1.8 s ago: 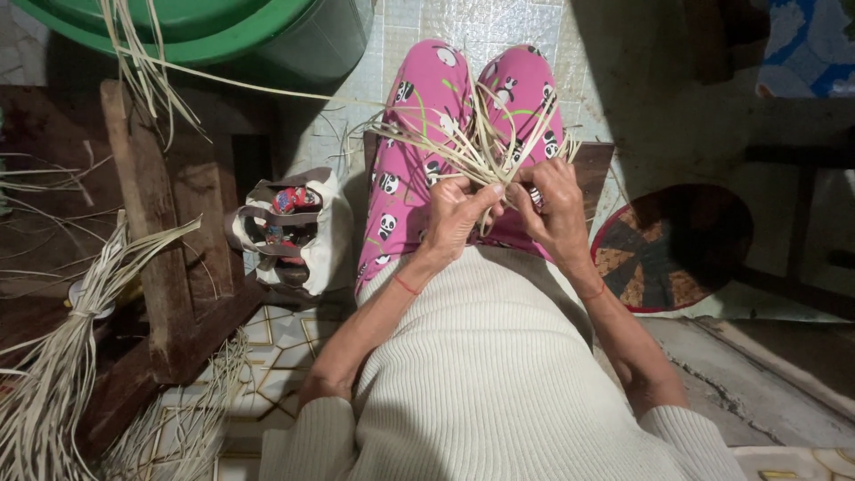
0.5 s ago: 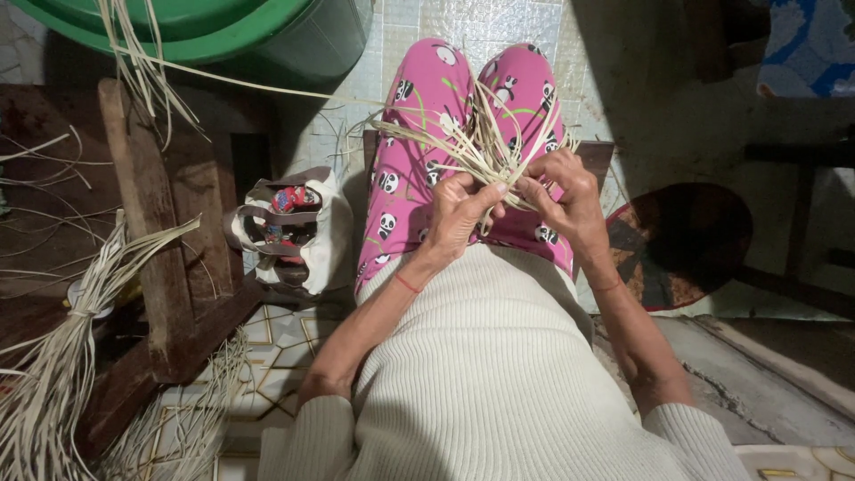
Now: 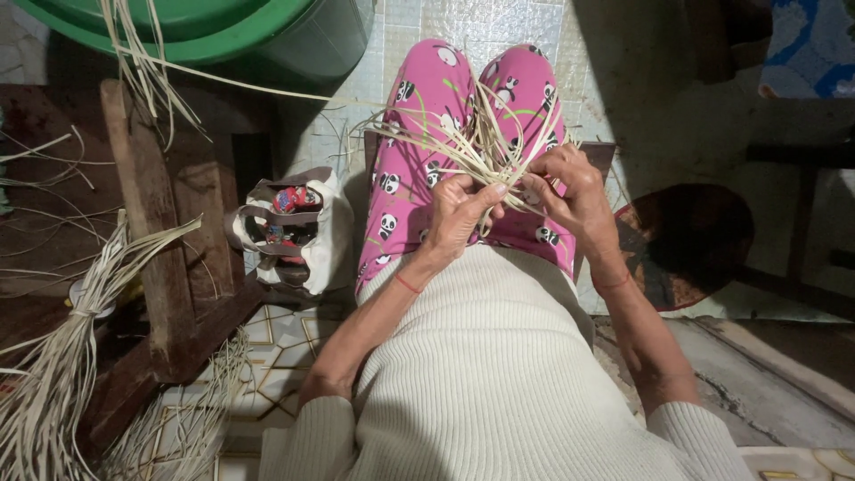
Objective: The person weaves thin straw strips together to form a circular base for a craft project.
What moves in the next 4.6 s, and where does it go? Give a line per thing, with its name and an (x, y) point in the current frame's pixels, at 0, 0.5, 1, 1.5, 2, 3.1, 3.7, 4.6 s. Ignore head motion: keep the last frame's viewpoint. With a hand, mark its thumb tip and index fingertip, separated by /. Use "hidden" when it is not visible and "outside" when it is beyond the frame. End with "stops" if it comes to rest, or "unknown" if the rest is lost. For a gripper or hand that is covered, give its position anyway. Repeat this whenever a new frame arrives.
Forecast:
right hand: (523, 181)/(529, 180) (525, 181)/(521, 180) (522, 182)/(523, 185) (520, 183)/(523, 187) (511, 197)/(522, 196) (513, 192)/(524, 196) (531, 191)/(532, 169) (520, 214)/(522, 208)

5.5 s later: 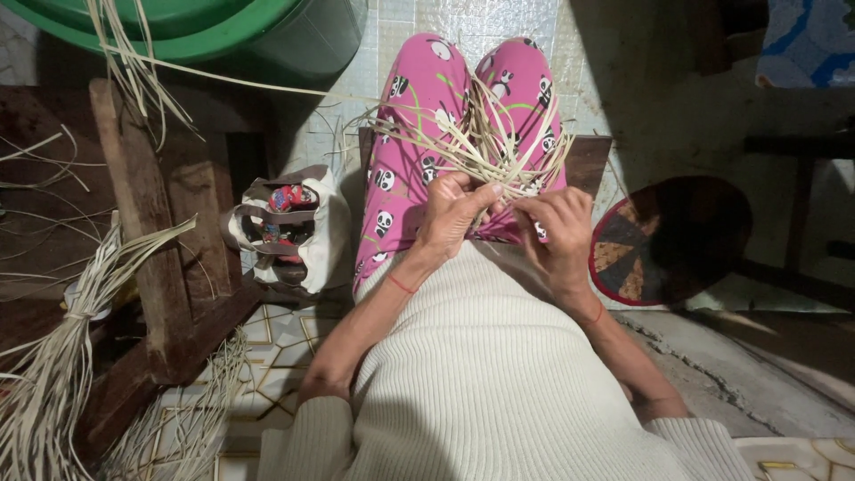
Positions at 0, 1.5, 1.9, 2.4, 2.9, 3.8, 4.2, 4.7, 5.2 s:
right hand: (518, 207)/(516, 203) (524, 183)/(530, 172) (518, 186)/(526, 181) (521, 185)/(530, 180) (523, 175)/(527, 180) (516, 188)/(532, 192) stops

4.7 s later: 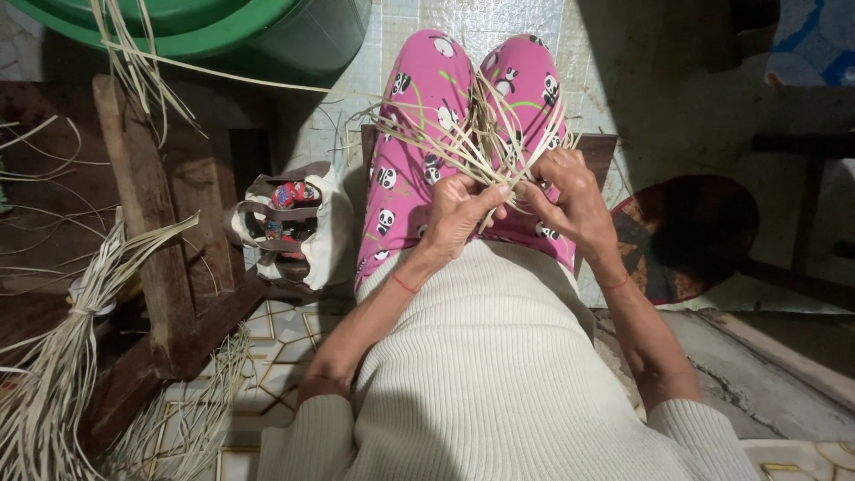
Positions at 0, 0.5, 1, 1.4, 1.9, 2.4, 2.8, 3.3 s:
right hand: (518, 188)/(536, 190) (521, 188)/(534, 189) (517, 193)/(525, 193) (517, 195)/(524, 193) (523, 178)/(520, 173) (521, 171)/(517, 150) (515, 176)/(512, 175) (539, 166)/(539, 175)

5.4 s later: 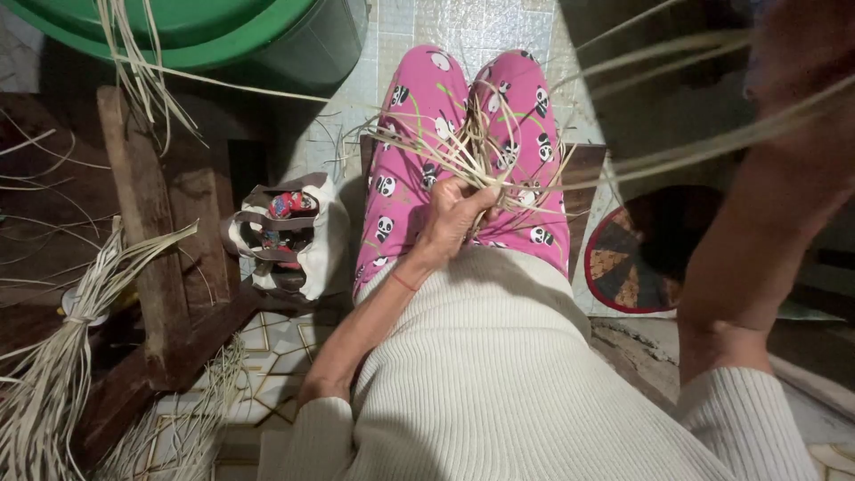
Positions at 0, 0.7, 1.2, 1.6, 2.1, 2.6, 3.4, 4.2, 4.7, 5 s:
right hand: (763, 41)/(770, 27) (524, 202)/(518, 206) (520, 198)/(523, 210) (525, 198)/(527, 210) (524, 201)/(523, 210) (527, 193)/(526, 202) (526, 195)/(525, 198) (534, 192)/(533, 185) (525, 200)/(526, 192) (532, 196)/(532, 199)

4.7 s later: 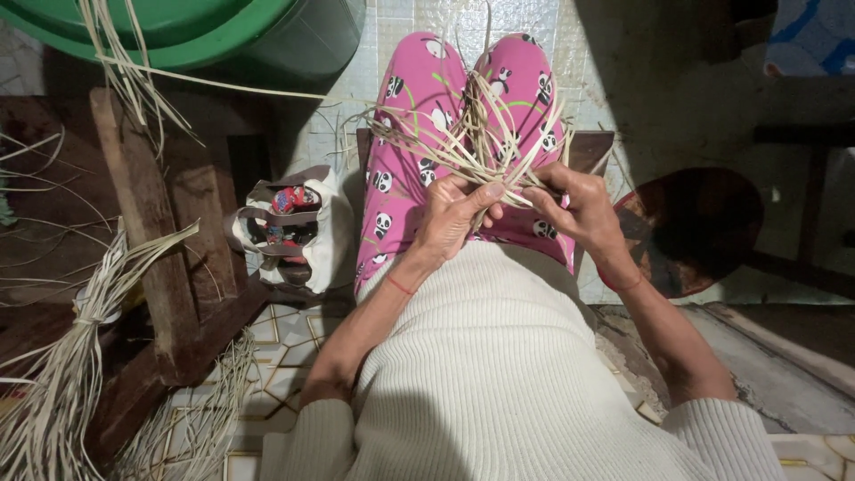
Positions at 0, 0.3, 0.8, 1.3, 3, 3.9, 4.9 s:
woven straw base with loose ends: (500, 179) (501, 178) (500, 179) (500, 179) (547, 190) (556, 203) (497, 154)
left hand: (500, 185)/(497, 188) (501, 184)/(498, 188) (502, 183)/(497, 190) (499, 185)/(495, 187) (548, 195)/(544, 207) (556, 211)/(551, 220) (508, 154)/(500, 171)
right hand: (526, 195)/(527, 187) (533, 191)/(533, 194) (527, 197)/(534, 199) (537, 177)/(536, 185) outside outside unknown

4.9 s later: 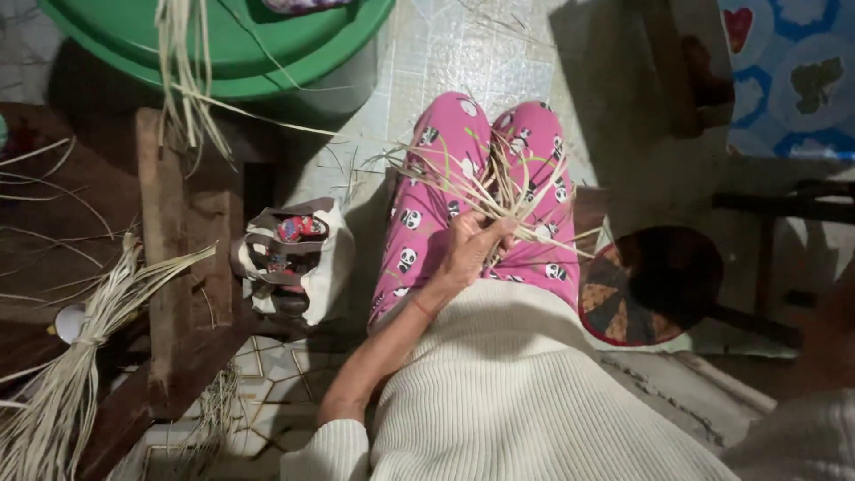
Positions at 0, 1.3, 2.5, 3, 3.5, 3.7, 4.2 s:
single long straw strip: hidden (548, 217) (586, 214) (551, 278) (554, 276) (397, 133) (525, 185)
left hand: (518, 218)/(510, 233) (511, 213)/(505, 221) (497, 215)/(491, 215) (510, 217)/(507, 216) (513, 228)/(516, 224) (515, 222)/(511, 223) (513, 215)/(511, 219)

